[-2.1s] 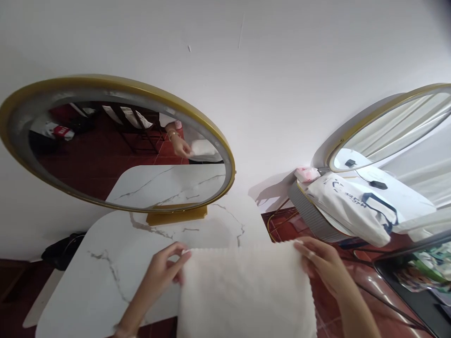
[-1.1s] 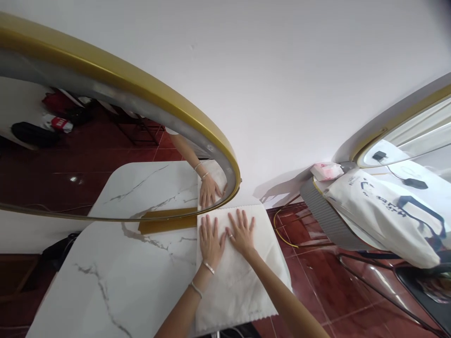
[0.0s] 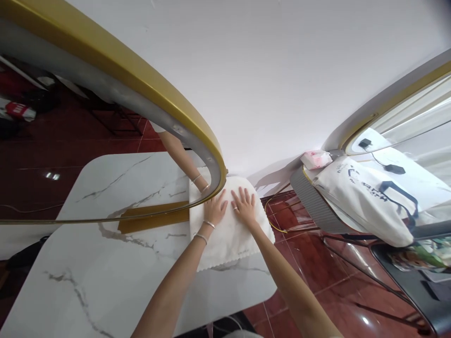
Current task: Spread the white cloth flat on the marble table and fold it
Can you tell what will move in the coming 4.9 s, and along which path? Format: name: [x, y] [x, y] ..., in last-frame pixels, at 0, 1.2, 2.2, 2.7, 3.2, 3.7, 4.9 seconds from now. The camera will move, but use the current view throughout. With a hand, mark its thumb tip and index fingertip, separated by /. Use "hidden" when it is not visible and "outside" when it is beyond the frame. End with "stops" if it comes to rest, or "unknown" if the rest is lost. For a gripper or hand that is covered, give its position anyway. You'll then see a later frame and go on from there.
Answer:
white cloth with scalloped edges: [230, 223] [231, 256] [182, 278] [197, 267] [155, 284] [136, 290] [106, 260]
left hand: [225, 202]/[224, 191] [218, 288]/[220, 269] [158, 241]/[144, 227] [214, 233]/[214, 217] [172, 242]/[170, 225] [120, 328]/[114, 304] [94, 239]/[93, 224]
right hand: [233, 204]/[232, 193] [241, 260]/[246, 241] [186, 305]/[184, 278] [203, 291]/[203, 268] [163, 312]/[161, 285] [158, 253]/[159, 234] [101, 231]/[99, 220]

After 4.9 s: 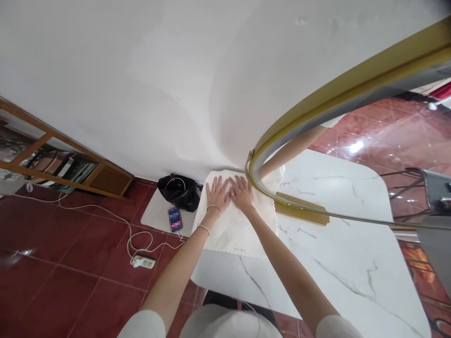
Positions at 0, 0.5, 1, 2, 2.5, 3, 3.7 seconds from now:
white cloth with scalloped edges: [234, 214] [238, 233] [230, 213] [284, 272] [373, 315] hidden outside
left hand: [228, 193]/[228, 181] [230, 213]/[229, 198] [219, 208]/[216, 195] [259, 240]/[253, 226] [353, 299]/[333, 281] unknown
right hand: [233, 189]/[230, 179] [247, 212]/[251, 197] [239, 197]/[237, 192] [277, 295]/[279, 269] unknown

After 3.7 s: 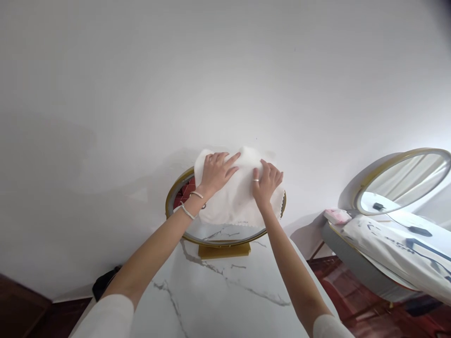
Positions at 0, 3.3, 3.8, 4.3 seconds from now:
white cloth with scalloped edges: [236, 191] [232, 246] [237, 206] [266, 206]
left hand: [239, 168]/[239, 155] [223, 255]/[223, 249] [233, 218]/[231, 225] [263, 211]/[265, 212]

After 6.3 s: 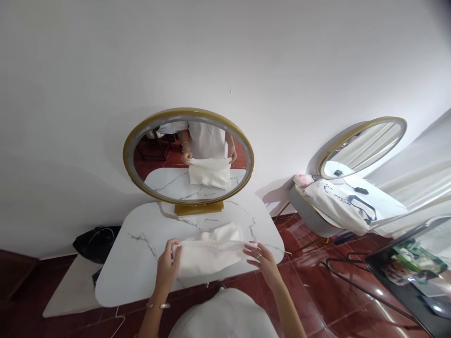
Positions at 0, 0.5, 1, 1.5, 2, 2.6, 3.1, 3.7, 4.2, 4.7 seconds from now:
white cloth with scalloped edges: [213, 252] [210, 257] [210, 258] [210, 257] [211, 259] [206, 253] [205, 253] [195, 241] [216, 245] [262, 275]
left hand: [180, 247]/[180, 248] [176, 266]/[178, 267] [175, 270]/[176, 271] [176, 270]/[176, 272] [171, 266]/[171, 272] [168, 266]/[169, 273] [167, 264]/[169, 270] [152, 246]/[151, 249] [152, 246]/[150, 238] [217, 230]/[219, 239]
right hand: [253, 248]/[249, 245] [240, 244]/[239, 243] [241, 249]/[242, 253] [241, 261]/[242, 262] [250, 236]/[247, 237] [230, 235]/[229, 237] [222, 234]/[224, 234] [230, 210]/[233, 210] [287, 227]/[288, 222] [305, 231]/[304, 227]

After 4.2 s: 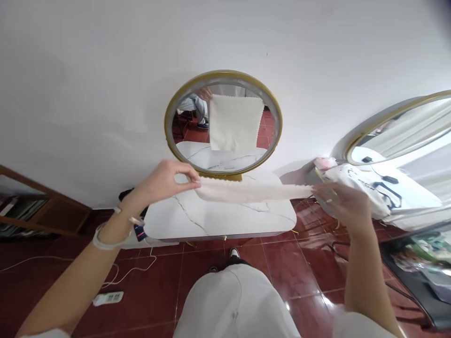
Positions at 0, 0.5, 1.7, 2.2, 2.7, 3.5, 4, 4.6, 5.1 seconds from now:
white cloth with scalloped edges: [250, 192] [281, 227] [262, 196] [263, 202] [261, 186] [264, 205] [265, 197] [256, 212] [208, 212]
left hand: [203, 181]/[198, 179] [243, 189]/[244, 196] [252, 175]/[245, 173] [256, 196]/[254, 186] [262, 176]/[260, 171] [255, 194]/[252, 185] [258, 191]/[254, 180] [242, 194]/[240, 181] [197, 194]/[194, 183]
right hand: [314, 186]/[315, 184] [326, 200]/[325, 197] [256, 181]/[256, 173] [266, 196]/[265, 186] [264, 181]/[263, 174] [272, 199]/[273, 195] [271, 195]/[271, 185] [258, 196]/[263, 189] [212, 196]/[214, 185]

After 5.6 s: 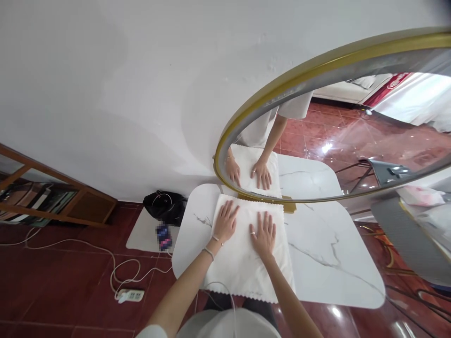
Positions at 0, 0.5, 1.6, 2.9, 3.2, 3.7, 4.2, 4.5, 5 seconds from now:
white cloth with scalloped edges: [248, 246] [223, 229] [219, 232] [239, 253] [273, 255] [277, 257] [444, 161] [416, 122] [367, 150]
left hand: [234, 218]/[239, 206] [214, 207]/[215, 195] [211, 221]/[209, 206] [226, 264]/[221, 244] [260, 257]/[257, 238] [268, 239]/[283, 230] outside [426, 35]/[439, 14] outside
right hand: [251, 224]/[258, 212] [226, 211]/[229, 198] [218, 233]/[218, 217] [234, 277]/[232, 256] [267, 274]/[268, 255] [250, 278]/[252, 258] outside/[444, 141] outside [450, 149]/outside

